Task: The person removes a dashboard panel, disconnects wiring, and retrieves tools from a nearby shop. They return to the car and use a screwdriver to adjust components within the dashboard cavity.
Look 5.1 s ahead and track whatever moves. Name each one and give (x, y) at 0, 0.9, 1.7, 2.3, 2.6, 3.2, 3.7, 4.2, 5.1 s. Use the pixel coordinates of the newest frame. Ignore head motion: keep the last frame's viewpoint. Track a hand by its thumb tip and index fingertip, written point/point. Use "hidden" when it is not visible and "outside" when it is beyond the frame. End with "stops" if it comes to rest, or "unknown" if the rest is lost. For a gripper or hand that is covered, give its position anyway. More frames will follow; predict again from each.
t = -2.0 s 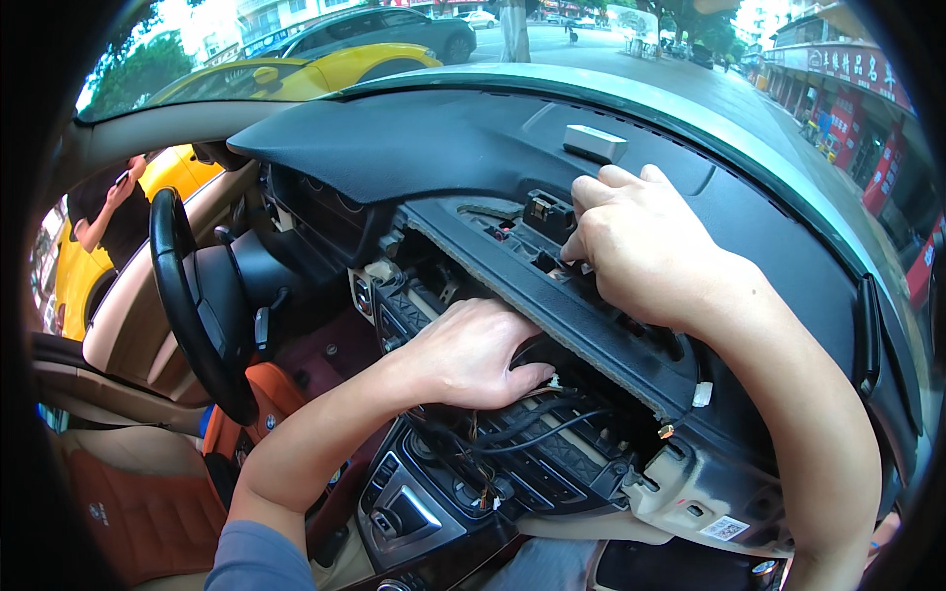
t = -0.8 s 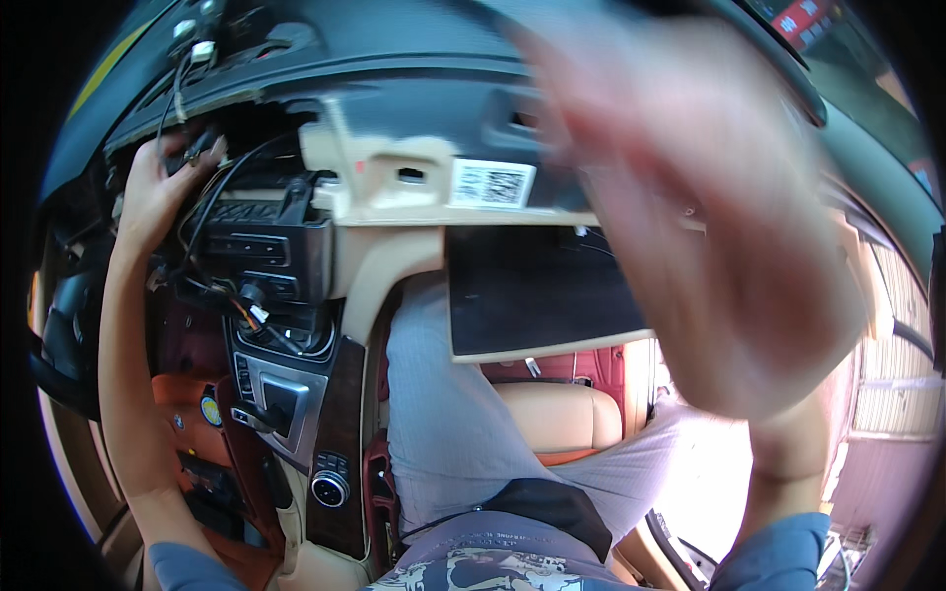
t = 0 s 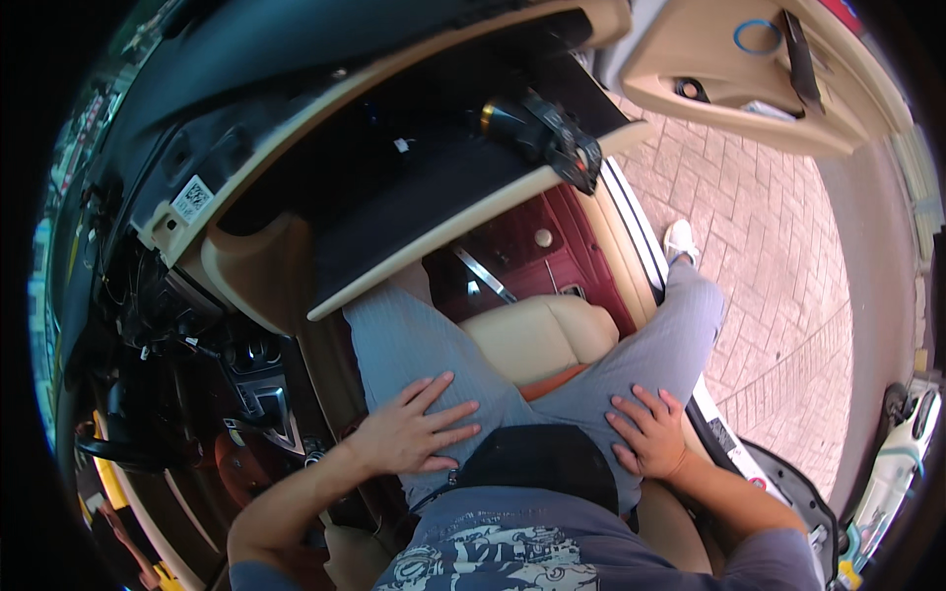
left hand: (448, 465)/(473, 428) (536, 309)/(552, 278) (670, 229)/(670, 216) (822, 82)/(828, 83) (744, 70)/(734, 62) (840, 160)/(830, 154) (862, 194)/(850, 189) (862, 186)/(853, 189) outside
right hand: (619, 449)/(613, 418) (700, 480)/(707, 455) (662, 475)/(669, 458) (650, 431)/(663, 418) (706, 431)/(703, 425) (925, 220)/(926, 215) unknown

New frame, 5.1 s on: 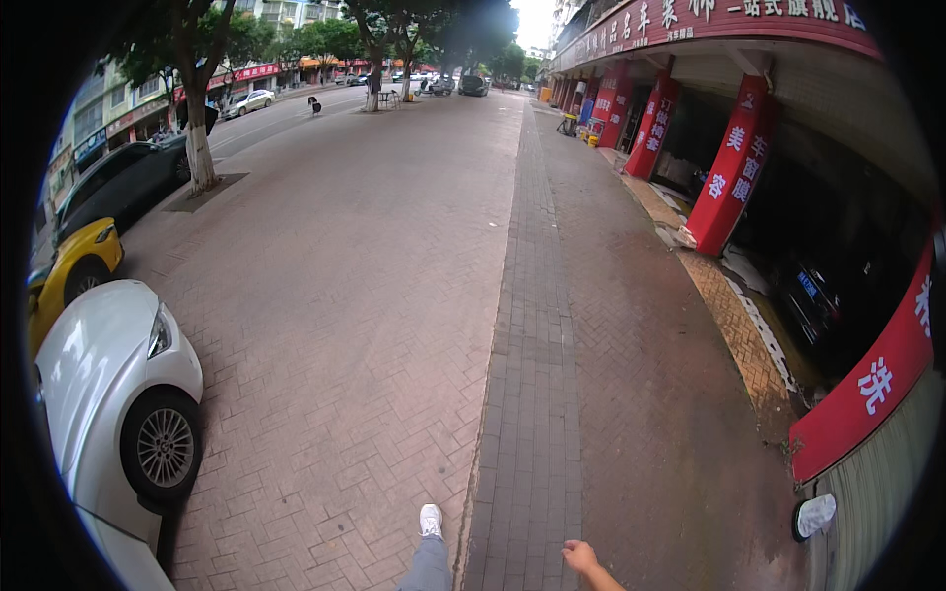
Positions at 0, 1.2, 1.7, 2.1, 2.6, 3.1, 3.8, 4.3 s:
left hand: outside (426, 264)/(422, 269) (445, 186)/(444, 188) (459, 189)/(457, 190) (474, 142)/(472, 143) (489, 151)/(488, 152) (500, 140)/(499, 141) (502, 122)/(501, 123)
right hand: (563, 553)/(566, 547) (520, 247)/(522, 250) (524, 227)/(524, 230) (516, 174)/(516, 176) (526, 179)/(527, 180) (530, 153)/(531, 155) (538, 144)/(537, 145) (533, 140)/(534, 142)

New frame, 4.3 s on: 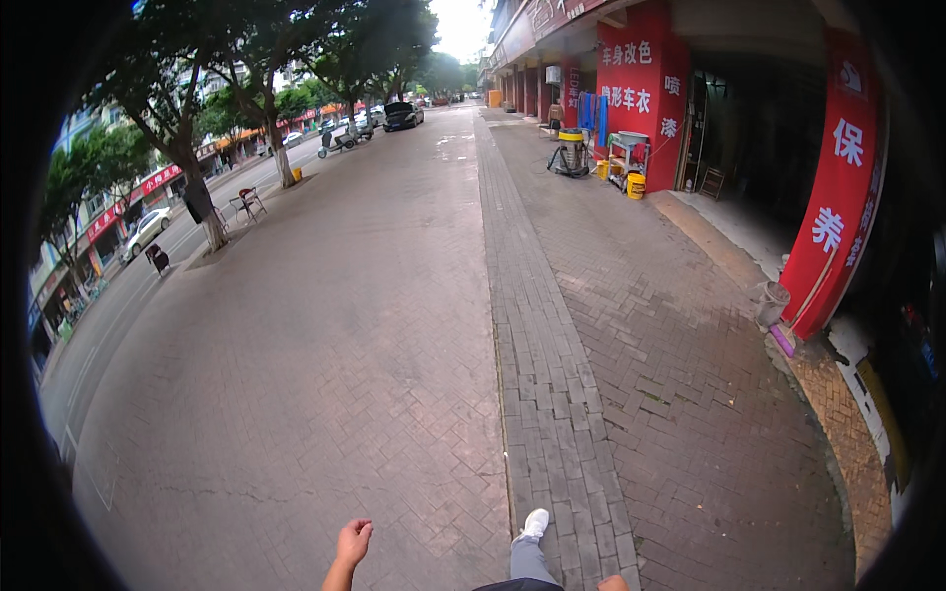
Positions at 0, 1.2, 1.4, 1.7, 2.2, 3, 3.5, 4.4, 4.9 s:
left hand: (367, 530)/(368, 529) (463, 218)/(462, 221) (487, 251)/(485, 255) (497, 233)/(494, 236) (490, 169)/(487, 172) (497, 149)/(495, 150) (510, 159)/(509, 161) (513, 142)/(511, 143) (516, 128)/(515, 129)
right hand: (594, 585)/(597, 587) (584, 304)/(584, 308) (568, 235)/(568, 239) (555, 201)/(556, 204) (565, 210)/(565, 212) (550, 169)/(550, 171) (544, 152)/(544, 154) (542, 140)/(542, 141) (548, 139)/(548, 140)

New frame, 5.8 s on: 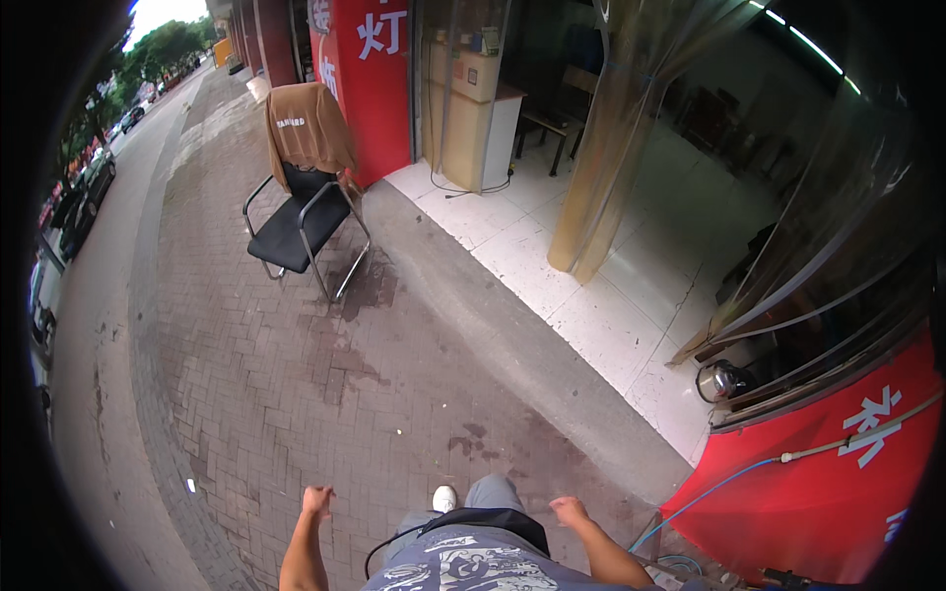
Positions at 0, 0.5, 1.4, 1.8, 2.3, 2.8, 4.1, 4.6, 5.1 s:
left hand: (332, 491)/(334, 500) (403, 325)/(394, 339) (512, 110)/(510, 112) (528, 98)/(526, 99) (513, 97)/(512, 96) (508, 97)/(508, 95) (509, 101)/(506, 98) (508, 99)/(510, 100) (501, 90)/(499, 90)
right hand: (554, 506)/(550, 505) (563, 297)/(563, 303) (554, 152)/(554, 156) (545, 139)/(546, 140) (527, 135)/(525, 138) (487, 106)/(487, 113) (500, 109)/(499, 118) stops

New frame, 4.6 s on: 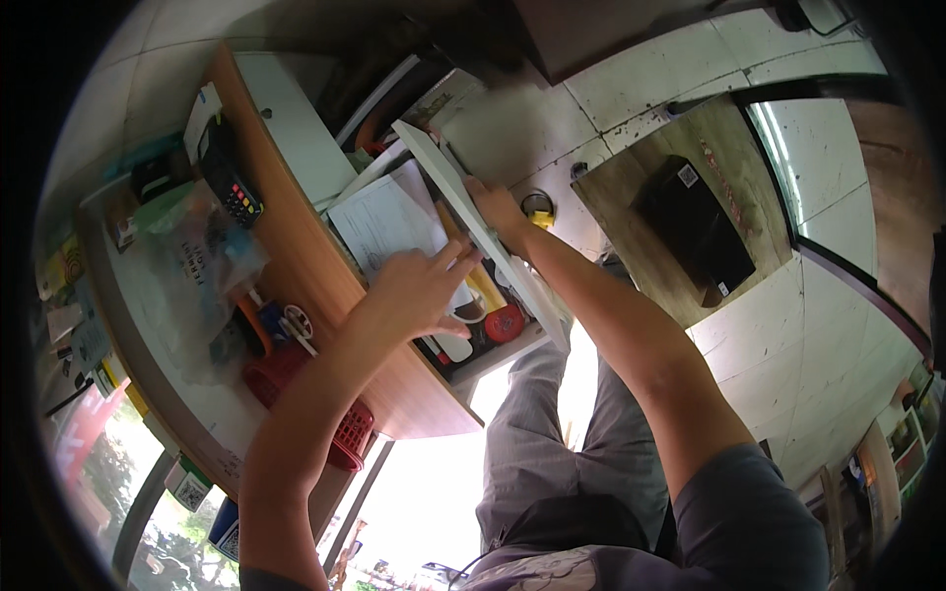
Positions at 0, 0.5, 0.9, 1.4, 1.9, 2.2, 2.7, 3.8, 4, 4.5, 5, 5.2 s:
white desk drawer: (458, 259) (459, 255) (459, 254) (463, 260) (467, 262) (455, 256) (454, 254) (465, 257) (464, 250) (448, 249) (389, 280) (396, 284)
stack of papers and envelopes: (392, 229) (415, 298) (403, 311) (429, 257) (428, 306) (447, 321) (442, 343) (413, 280) (429, 288) (413, 284) hidden hidden
left hand: (445, 302)/(468, 257) (394, 287)/(393, 281) (386, 293)/(402, 293) (400, 251)/(428, 219) (413, 287)/(438, 279) (451, 311)/(487, 273) (435, 349)/(444, 342) (393, 268)/(424, 245) (414, 285)/(448, 267) (369, 289)/(382, 253) (321, 263)/(317, 205) (315, 262)/(313, 206)
right hand: (471, 179)/(462, 201) (458, 180)/(454, 197) (474, 202)/(463, 210) (482, 207)/(467, 223) (490, 213)/(471, 227) (494, 232)/(487, 232) (499, 218)/(487, 239) (480, 211)/(463, 222) (473, 213)/(454, 224) (455, 234)/(455, 208) (381, 312)/(386, 271) (398, 310)/(397, 279)

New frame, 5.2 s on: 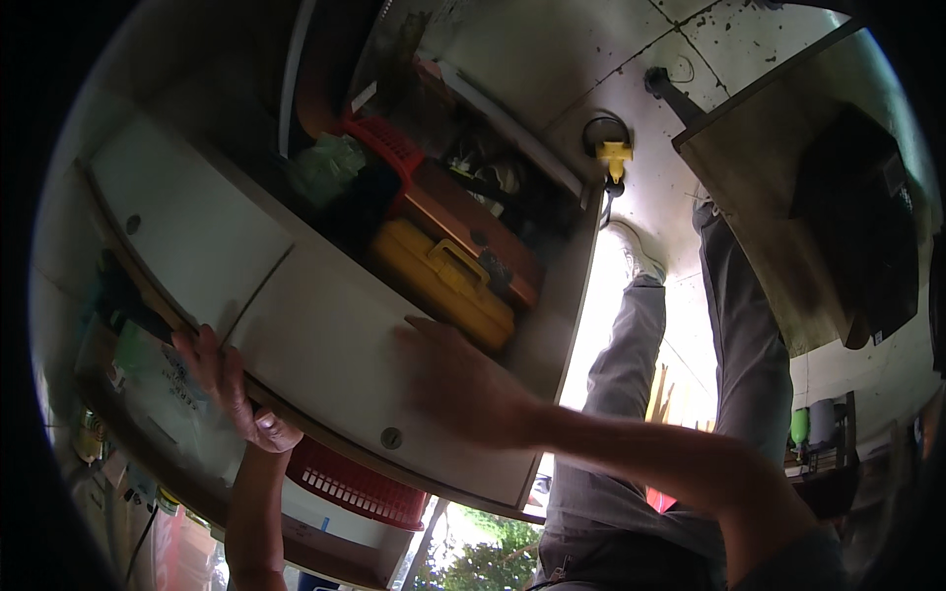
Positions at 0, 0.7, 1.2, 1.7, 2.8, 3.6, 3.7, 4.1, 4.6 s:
brown wooden tool case: (473, 236) (470, 230) (462, 225) (457, 220) (477, 238) (478, 234) (479, 236) (481, 236) (486, 248)
red tool in yellow retail pack: hidden hidden hidden hidden hidden hidden hidden (466, 292) (559, 239)
left hand: (264, 420)/(225, 342) (264, 431)/(248, 352) (271, 434)/(257, 357) (271, 427)/(261, 349) (407, 273)/(421, 280) (411, 262)/(421, 275) (411, 262)/(423, 275) (412, 262)/(424, 274) (414, 275)/(415, 276)
right hand: (417, 384)/(409, 331) (485, 251)/(491, 236) (478, 236)/(488, 231) (471, 257)/(478, 252) (529, 283)/(527, 280) (435, 287)/(429, 275) (434, 292)/(427, 279) (453, 271)/(456, 255) (560, 231)/(565, 239)

